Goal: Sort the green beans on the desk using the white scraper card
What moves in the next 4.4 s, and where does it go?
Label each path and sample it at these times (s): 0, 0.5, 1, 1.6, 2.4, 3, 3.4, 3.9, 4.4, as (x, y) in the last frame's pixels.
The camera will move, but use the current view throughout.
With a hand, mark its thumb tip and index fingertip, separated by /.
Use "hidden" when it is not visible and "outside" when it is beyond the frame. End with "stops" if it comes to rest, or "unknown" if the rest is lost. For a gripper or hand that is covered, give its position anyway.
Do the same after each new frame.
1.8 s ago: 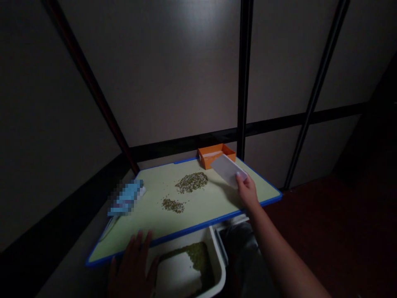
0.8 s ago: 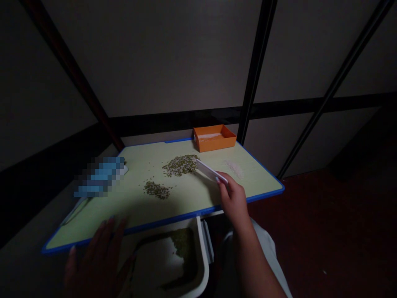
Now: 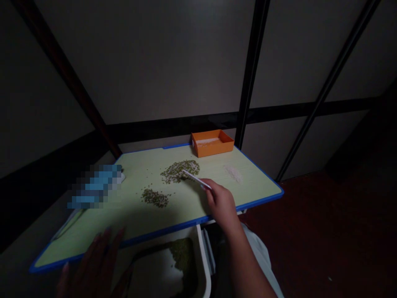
white scraper card: (197, 180) (196, 182) (196, 183) (197, 183) (192, 186) (189, 191) (189, 195) (187, 196) (189, 198)
right hand: (207, 189)/(196, 181) (206, 190)/(194, 183) (207, 189)/(195, 184) (206, 189)/(195, 185) (203, 192)/(191, 191) (202, 195)/(189, 191) (201, 198)/(187, 195) (195, 196)/(185, 198) (197, 197)/(193, 203)

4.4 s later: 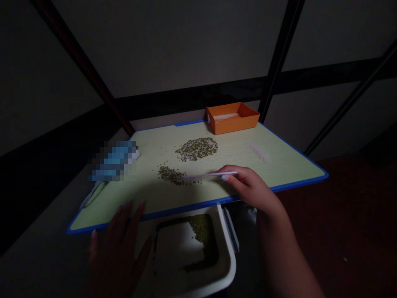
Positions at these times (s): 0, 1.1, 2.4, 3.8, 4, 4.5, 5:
white scraper card: (210, 176) (211, 174) (205, 175) (191, 188) (187, 194) (192, 179) (178, 163)
right hand: (219, 176)/(214, 182) (221, 172)/(223, 179) (215, 172)/(221, 183) (202, 184)/(210, 194) (197, 191)/(205, 201) (204, 186)/(198, 189) (185, 168)/(179, 166)

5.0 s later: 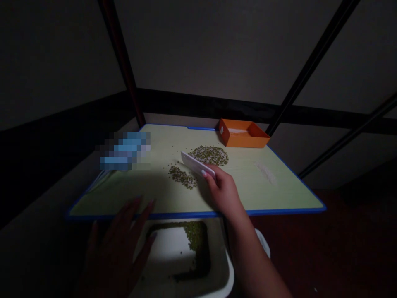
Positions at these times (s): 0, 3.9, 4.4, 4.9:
white scraper card: (198, 166) (228, 181) (227, 182) (223, 194)
right hand: (204, 173)/(197, 170) (236, 175)/(241, 172) (237, 175)/(240, 173) (233, 186)/(231, 182)

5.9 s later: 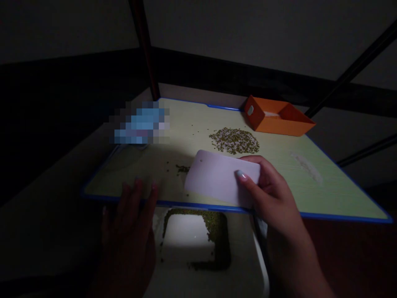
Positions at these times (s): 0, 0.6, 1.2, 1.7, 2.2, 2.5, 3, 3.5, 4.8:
white scraper card: (223, 178) (276, 169) (264, 170) (274, 178) (279, 177) (276, 177) (277, 175) (278, 174) (274, 175)
left hand: (146, 224)/(154, 190) (151, 220)/(157, 188) (163, 217)/(165, 184) (165, 217)/(165, 184) (165, 217)/(164, 184) (165, 217)/(164, 183) stops
right hand: (237, 173)/(238, 169) (290, 166)/(295, 164) (279, 165)/(281, 162) (291, 171)/(293, 168) (294, 170)/(297, 168) (293, 171)/(296, 168) (296, 170)/(298, 166) (299, 169)/(302, 166) (291, 170)/(293, 165)

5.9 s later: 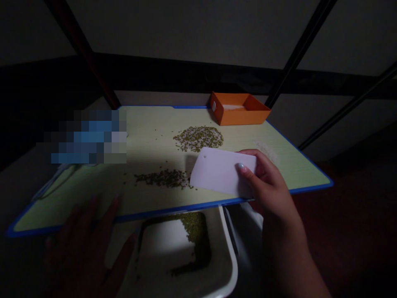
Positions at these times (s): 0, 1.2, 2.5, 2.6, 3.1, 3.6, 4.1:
white scraper card: (224, 172) (214, 188) (225, 176) (227, 174) (226, 173) stops
right hand: (237, 165)/(235, 160) (228, 179)/(226, 171) (240, 166)/(241, 164) (242, 164)/(243, 162) (241, 163)/(242, 162) (241, 164)/(241, 161) (238, 164)/(238, 163)

